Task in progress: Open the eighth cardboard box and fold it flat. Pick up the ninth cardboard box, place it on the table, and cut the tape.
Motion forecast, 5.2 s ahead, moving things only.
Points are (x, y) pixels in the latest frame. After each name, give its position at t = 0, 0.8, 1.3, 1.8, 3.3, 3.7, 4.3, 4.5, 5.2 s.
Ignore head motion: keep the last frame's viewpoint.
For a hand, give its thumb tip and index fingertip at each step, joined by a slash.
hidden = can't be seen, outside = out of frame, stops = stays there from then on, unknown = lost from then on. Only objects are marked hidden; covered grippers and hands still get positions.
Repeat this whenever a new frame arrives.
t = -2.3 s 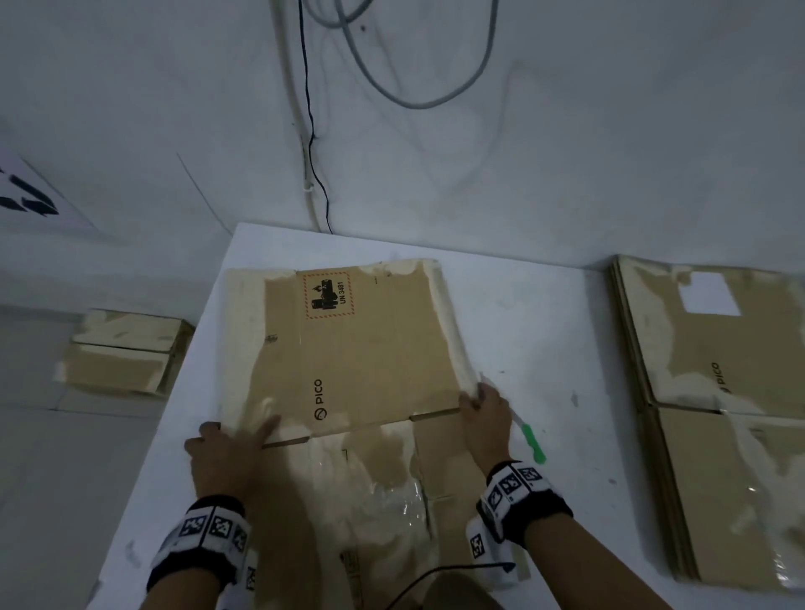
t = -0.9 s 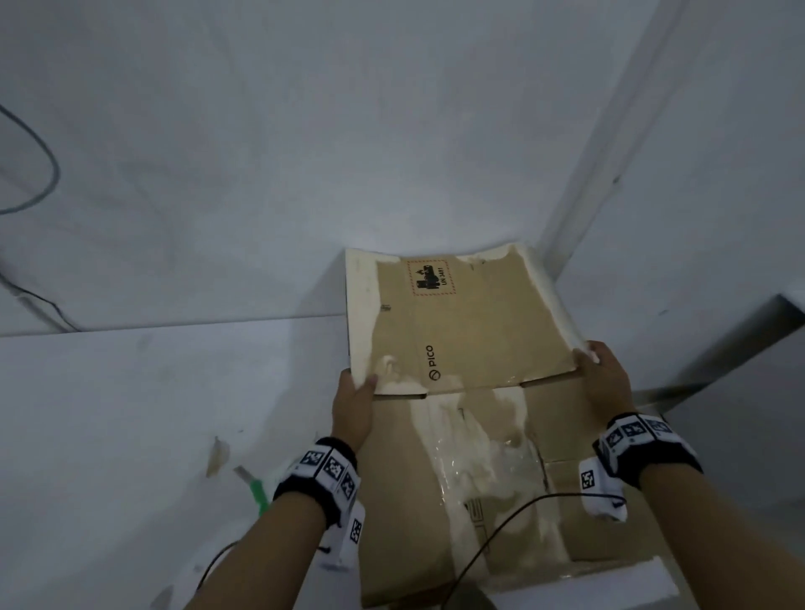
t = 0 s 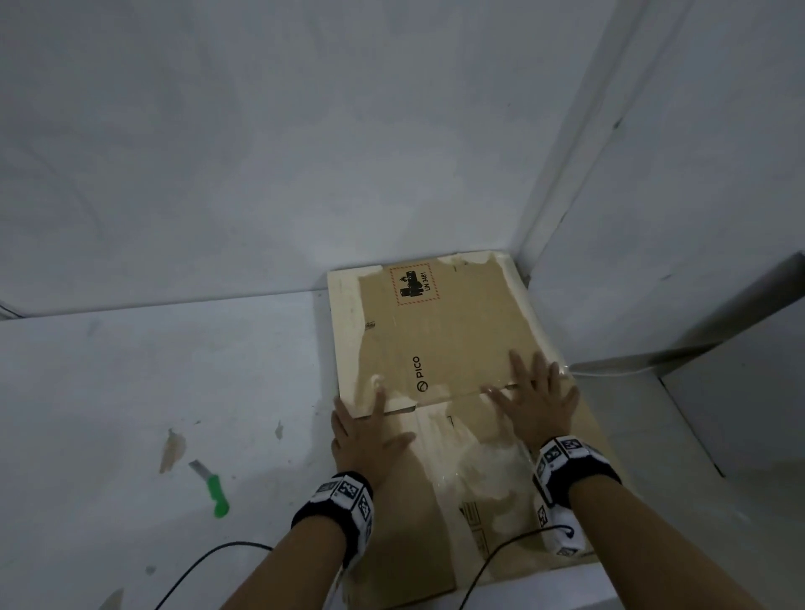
flattened PICO cardboard box: (453, 400) (430, 390) stops

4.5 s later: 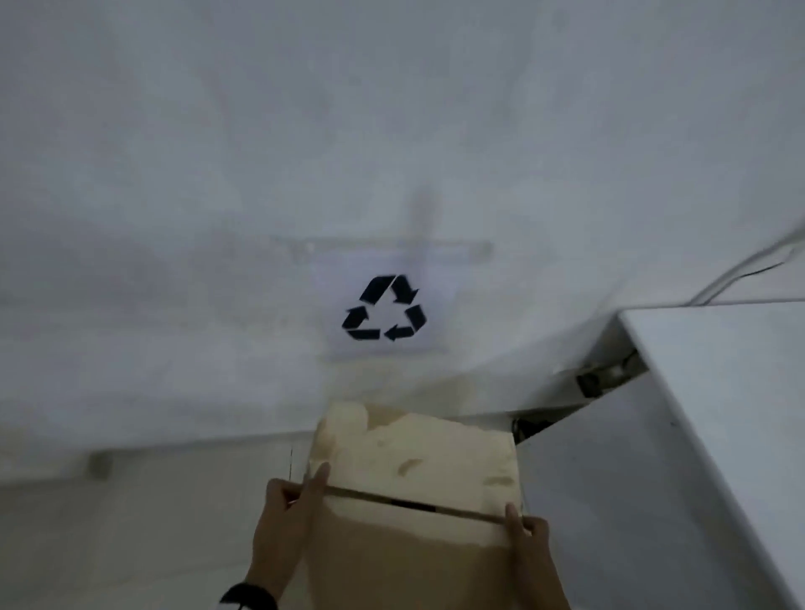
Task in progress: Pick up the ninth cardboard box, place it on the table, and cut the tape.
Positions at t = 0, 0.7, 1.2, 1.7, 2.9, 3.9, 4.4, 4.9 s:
taped PICO cardboard box: (415, 506) outside outside outside outside outside outside outside
left hand: (322, 462)/(305, 498) outside outside outside outside outside outside outside
right hand: (505, 501)/(511, 522) outside outside outside outside outside outside outside

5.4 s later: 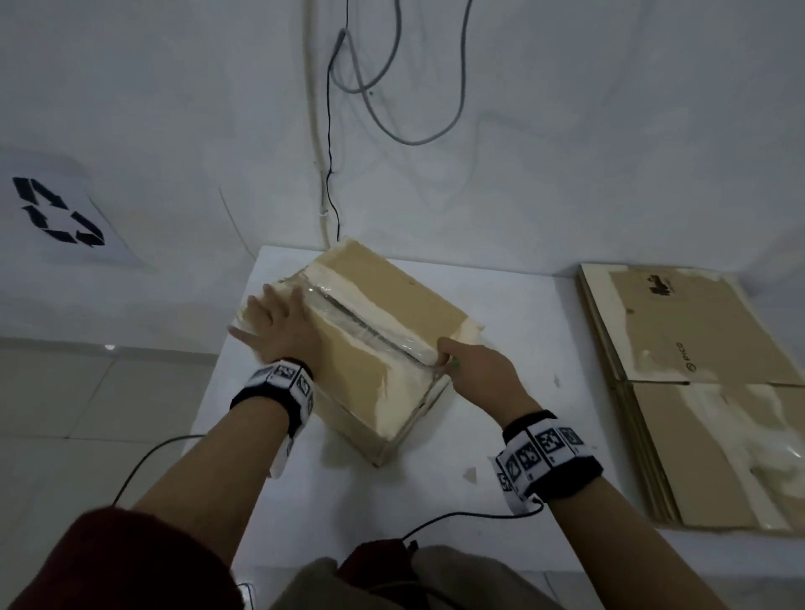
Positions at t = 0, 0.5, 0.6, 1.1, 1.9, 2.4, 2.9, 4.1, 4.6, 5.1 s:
taped PICO cardboard box: (365, 346) (350, 343) (349, 342) (350, 343) (350, 349) (354, 353) (357, 358) (355, 350) (359, 344) (373, 363)
green-handled cutter knife: (444, 366) (461, 365) (477, 365) (464, 374) (488, 398) (470, 419) (465, 406) (486, 397) (529, 375) (504, 337)
left hand: (302, 314)/(297, 292) (428, 380)/(409, 362) (432, 383)/(412, 363) (432, 383)/(413, 370) (441, 391)/(411, 376) (434, 378)/(409, 364) (424, 382)/(403, 370) (432, 366)/(391, 359) (403, 346)/(358, 321) (368, 352)/(379, 335)
right hand: (448, 362)/(447, 366) (453, 362)/(458, 367) (464, 359)/(468, 364) (445, 373)/(456, 382) (479, 393)/(481, 402) (453, 410)/(456, 412) (450, 399)/(455, 407) (467, 385)/(474, 398) (514, 365)/(520, 364) (501, 345)/(503, 342)

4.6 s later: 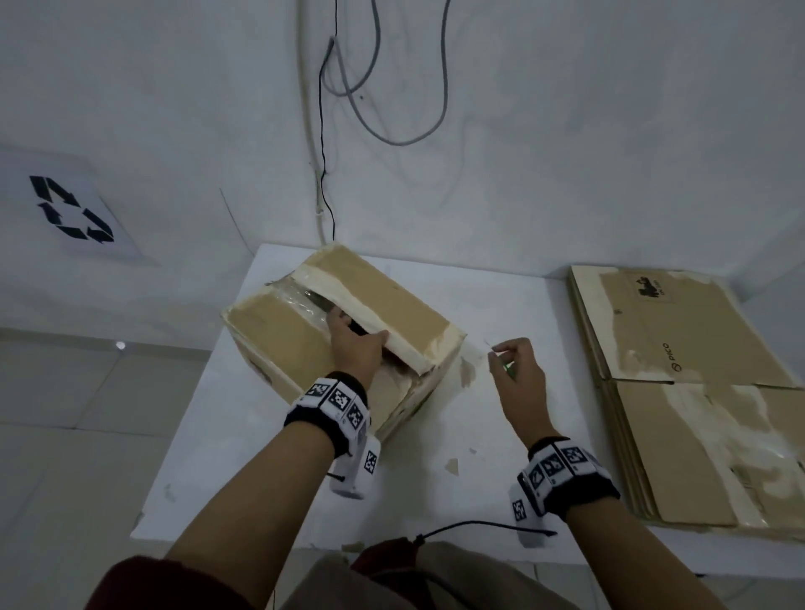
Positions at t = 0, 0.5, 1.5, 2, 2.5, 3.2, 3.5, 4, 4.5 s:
taped PICO cardboard box: (343, 333) (356, 352) (349, 375) (347, 375) (349, 368) (358, 396) (363, 388) (348, 378) (353, 374)
green-handled cutter knife: (504, 365) (481, 328) (453, 338) (456, 355) (480, 359) (467, 348) (469, 329) (454, 324) (453, 308)
left hand: (386, 336)/(344, 312) (351, 341)/(363, 325) (436, 399)/(415, 360) (435, 400)/(418, 360) (439, 370)/(426, 345) (448, 432)/(428, 406) (448, 357)/(428, 357) (406, 313)/(410, 313) (412, 313)/(421, 317)
right hand: (492, 355)/(497, 355) (480, 336)/(482, 334) (444, 356)/(440, 353) (457, 363)/(453, 358) (476, 359)/(470, 359) (469, 348)/(468, 349) (458, 331)/(457, 332) (440, 321)/(443, 324) (444, 306)/(443, 307)

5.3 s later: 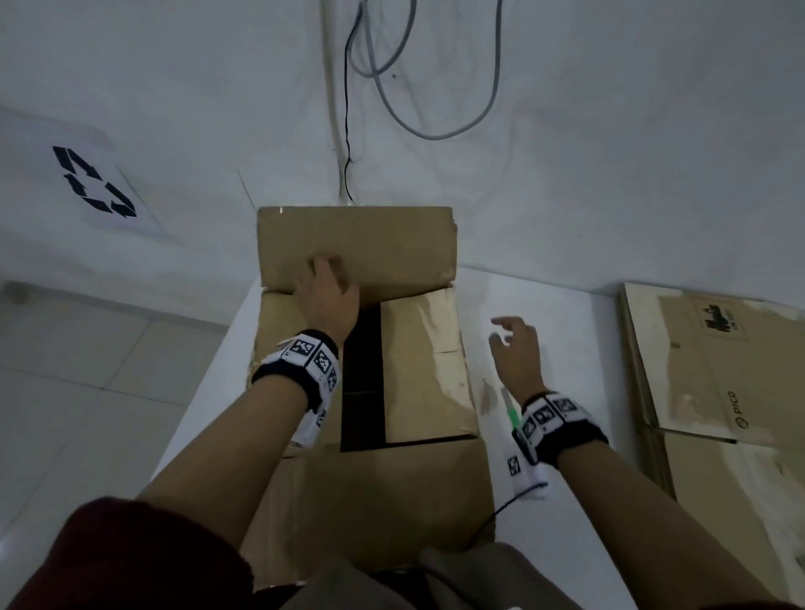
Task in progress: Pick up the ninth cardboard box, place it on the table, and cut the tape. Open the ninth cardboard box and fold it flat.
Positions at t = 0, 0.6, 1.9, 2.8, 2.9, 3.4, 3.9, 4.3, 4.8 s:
taped PICO cardboard box: (362, 384) (365, 393) (354, 433) (325, 502) (315, 478) (353, 408) (380, 412) (366, 399) (344, 395)
left hand: (352, 281)/(331, 264) (346, 333)/(300, 271) (261, 463)/(245, 450) (153, 466)/(184, 467) (208, 449)/(234, 451) (189, 324)/(227, 318) (421, 380)/(323, 300) (334, 381)/(307, 350) (312, 362)/(308, 380)
right hand: (495, 337)/(495, 323) (374, 351)/(422, 274) (468, 450)/(477, 408) (387, 483)/(401, 468) (395, 443)/(411, 431) (435, 380)/(441, 374) (433, 400)/(446, 385) (402, 395)/(429, 369) (368, 375)/(396, 356)

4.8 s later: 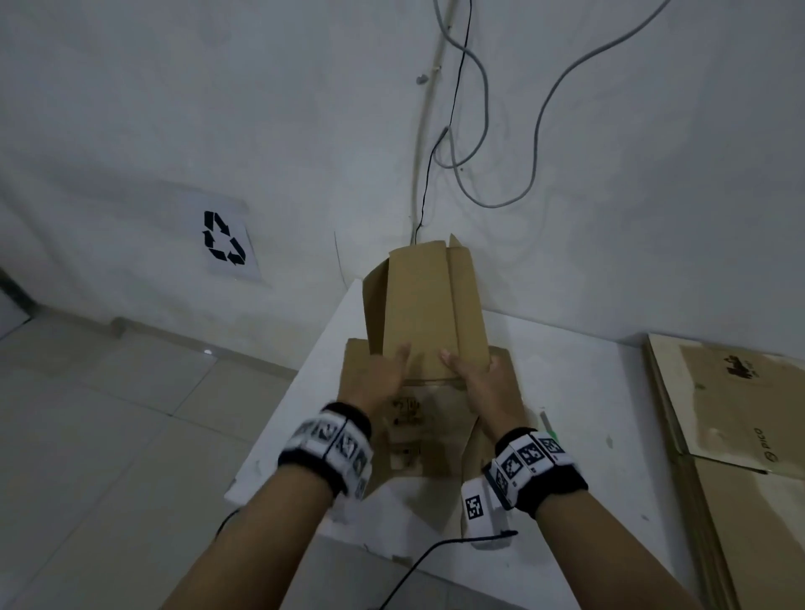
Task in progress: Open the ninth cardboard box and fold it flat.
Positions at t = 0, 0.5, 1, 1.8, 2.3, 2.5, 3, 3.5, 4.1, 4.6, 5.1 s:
taped PICO cardboard box: (425, 371) (423, 382) (385, 368) (406, 397) (407, 406) (406, 406) (404, 411) (406, 411) (405, 404) (405, 408) (408, 423)
left hand: (407, 340)/(395, 364) (402, 290)/(373, 289) (404, 332)/(353, 308) (334, 383)/(320, 346) (391, 466)/(386, 434) (387, 461)/(383, 433) (396, 371)/(389, 354) (406, 334)/(397, 318) (384, 350)/(375, 334) (352, 390)/(339, 375) (337, 388)/(334, 394)
right hand: (445, 353)/(462, 350) (454, 372)/(481, 370) (410, 336)/(444, 325) (508, 385)/(510, 375) (411, 472)/(420, 440) (412, 469)/(419, 440) (422, 378)/(440, 359) (416, 345)/(441, 323) (452, 369)/(456, 349) (465, 408)/(478, 392) (500, 410)/(504, 416)

